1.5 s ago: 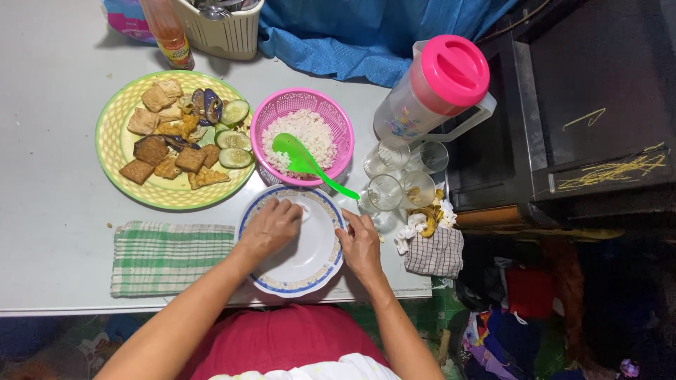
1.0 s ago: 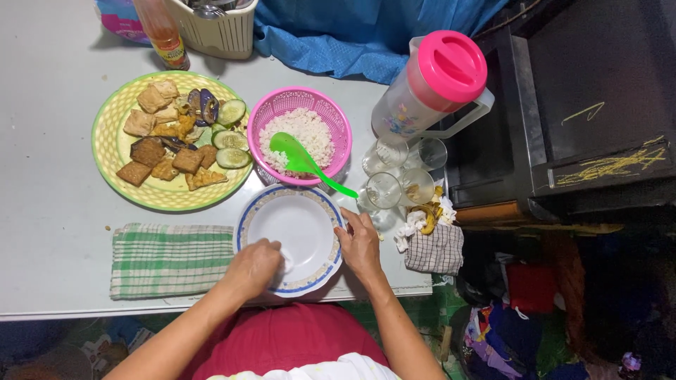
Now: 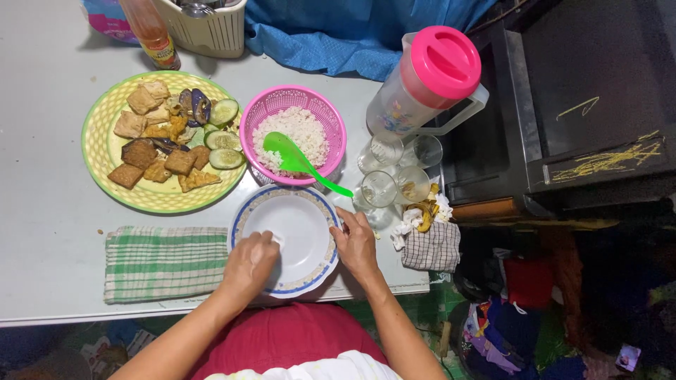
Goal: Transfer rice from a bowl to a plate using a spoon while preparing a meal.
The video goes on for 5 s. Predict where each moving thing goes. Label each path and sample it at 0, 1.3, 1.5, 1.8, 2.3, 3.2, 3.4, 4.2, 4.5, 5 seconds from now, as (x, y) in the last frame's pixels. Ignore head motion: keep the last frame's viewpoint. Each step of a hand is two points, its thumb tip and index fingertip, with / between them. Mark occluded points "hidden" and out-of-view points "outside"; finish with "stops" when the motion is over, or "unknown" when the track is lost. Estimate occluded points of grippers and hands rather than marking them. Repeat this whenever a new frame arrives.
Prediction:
green plastic rice spoon: (298, 161) (298, 161) (298, 161) (298, 161) (298, 161) (298, 161) (298, 161) (290, 162) (292, 149) (291, 157)
crumpled white tissue: (276, 241) (311, 259) (313, 228) (287, 213) (258, 243) (218, 251) (252, 222) (318, 273) stops
left hand: (273, 253)/(266, 254) (310, 263)/(305, 266) (312, 235)/(311, 238) (279, 219)/(280, 222) (239, 229)/(241, 208) (224, 231)/(223, 218) (236, 236)/(241, 217) (249, 222)/(256, 187) (261, 217)/(271, 181) (251, 216)/(272, 178)
right hand: (333, 229)/(338, 208) (333, 229)/(338, 209) (331, 229)/(337, 208) (333, 228)/(338, 208) (278, 243)/(269, 226) (264, 238)/(250, 233) (289, 227)/(283, 220) (315, 189)/(317, 171) (314, 173)/(311, 158) (314, 180)/(309, 168)

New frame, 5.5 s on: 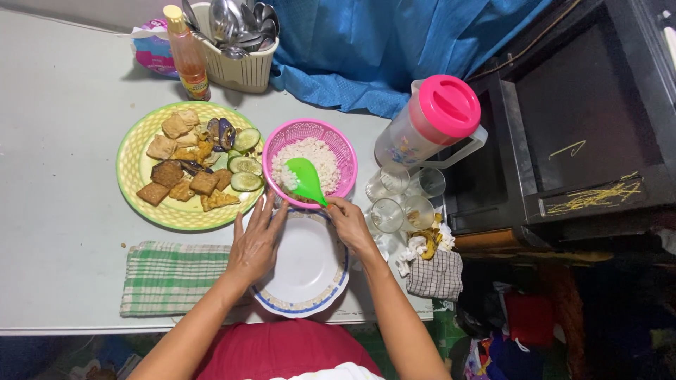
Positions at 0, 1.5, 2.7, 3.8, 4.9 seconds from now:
green plastic rice spoon: (309, 184) (314, 241) (337, 200) (305, 185) (320, 239)
left hand: (272, 239)/(288, 203) (256, 253)/(269, 216) (224, 231)/(231, 211) (278, 238)/(280, 196) (255, 249)/(259, 217)
right hand: (331, 207)/(322, 198) (341, 266)/(336, 248) (357, 228)/(356, 210) (323, 205)/(318, 195) (347, 264)/(339, 249)

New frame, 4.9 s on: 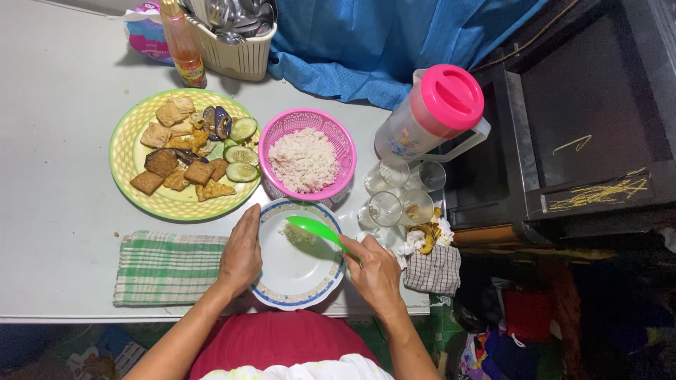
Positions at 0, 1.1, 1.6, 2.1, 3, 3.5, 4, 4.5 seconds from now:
green plastic rice spoon: (320, 230) (316, 233) (316, 223) (317, 223) (325, 233) (335, 200) (297, 154) (304, 177)
left hand: (255, 239)/(259, 207) (253, 238)/(257, 206) (253, 238)/(258, 206) (252, 239)/(259, 207) (250, 249)/(276, 230) (257, 225)/(272, 207) (265, 213)/(276, 176) (263, 216)/(276, 176)
right hand: (347, 256)/(339, 240) (342, 257)/(333, 241) (341, 249)/(334, 233) (343, 248)/(334, 234) (352, 260)/(343, 245) (359, 227)/(355, 211) (313, 184)/(309, 165) (326, 199)/(321, 184)

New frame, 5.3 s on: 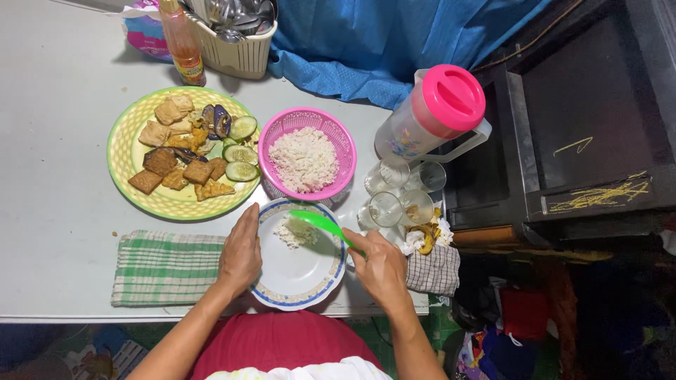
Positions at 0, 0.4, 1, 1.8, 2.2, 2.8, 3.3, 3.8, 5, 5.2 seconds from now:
green plastic rice spoon: (323, 224) (318, 226) (307, 238) (305, 231) (319, 230) (330, 212) (302, 169) (303, 179) (312, 235) (303, 245)
left hand: (255, 240)/(257, 205) (255, 238)/(257, 205) (255, 237)/(257, 204) (256, 237)/(258, 204) (255, 237)/(258, 204) (255, 236)/(257, 204) (262, 223)/(280, 183) (262, 226)/(281, 184) (252, 238)/(250, 207) (252, 239)/(250, 207)
right hand: (352, 250)/(343, 234) (349, 255)/(339, 237) (337, 262)/(324, 247) (332, 254)/(321, 240) (345, 255)/(337, 240) (358, 242)/(350, 226) (324, 194)/(319, 183) (319, 201)/(316, 188) (339, 261)/(330, 245) (331, 269)/(320, 254)

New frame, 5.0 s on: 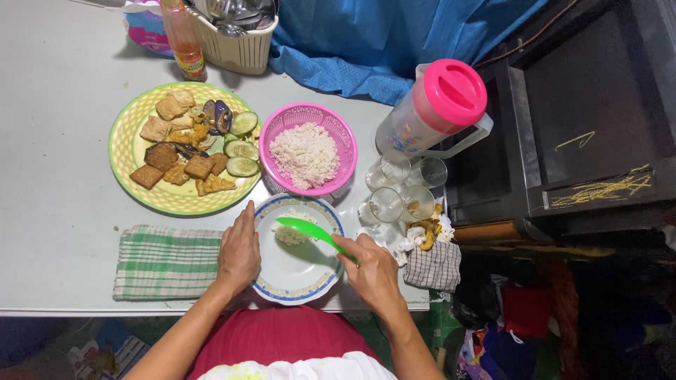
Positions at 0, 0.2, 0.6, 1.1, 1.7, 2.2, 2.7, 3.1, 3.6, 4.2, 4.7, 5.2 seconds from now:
green plastic rice spoon: (313, 231) (304, 241) (324, 231) (330, 230) (329, 232) (312, 165) (294, 165) (303, 175) (321, 218) (319, 227) (320, 227) (324, 223)
left hand: (253, 235)/(251, 203) (253, 236)/(250, 203) (252, 237)/(251, 203) (252, 235)/(250, 203) (251, 234)/(249, 203) (272, 206)/(275, 174) (273, 202)/(278, 176) (269, 208)/(277, 175) (256, 232)/(252, 199) stops
right hand: (340, 257)/(331, 240) (332, 265)/(320, 249) (349, 258)/(342, 242) (356, 258)/(351, 237) (355, 258)/(348, 241) (330, 199)/(328, 180) (312, 191)/(309, 176) (328, 198)/(322, 182) (350, 240)/(341, 224) (351, 256)/(340, 239) (352, 256)/(339, 240) (353, 251)/(344, 235)

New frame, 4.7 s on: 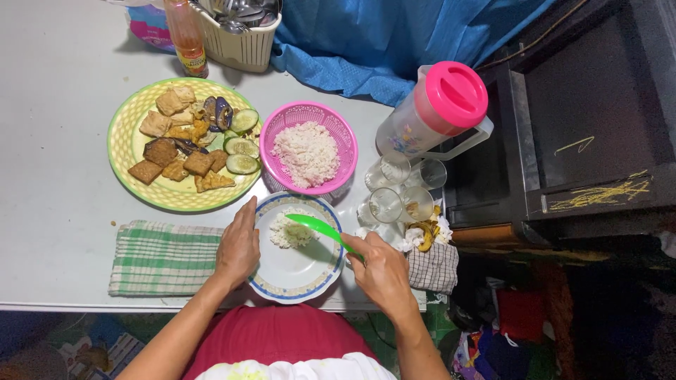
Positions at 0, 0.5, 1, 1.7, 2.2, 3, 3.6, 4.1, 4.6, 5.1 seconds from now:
green plastic rice spoon: (320, 227) (324, 223) (329, 225) (311, 219) (337, 217) (365, 219) (359, 217) (344, 212) (323, 173) (304, 173)
left hand: (255, 231)/(255, 197) (254, 231)/(254, 197) (254, 231)/(254, 198) (256, 232)/(255, 199) (279, 228)/(278, 222) (313, 219)/(311, 218) (302, 210)/(296, 211) (279, 206)/(275, 212) (233, 215)/(223, 220) (238, 217)/(234, 210)
right hand: (352, 256)/(339, 240) (353, 252)/(343, 235) (354, 255)/(346, 239) (340, 246)/(328, 230) (360, 249)/(356, 228) (383, 253)/(380, 233) (379, 251)/(376, 230) (365, 245)/(362, 224) (343, 204)/(340, 185) (323, 198)/(320, 185)

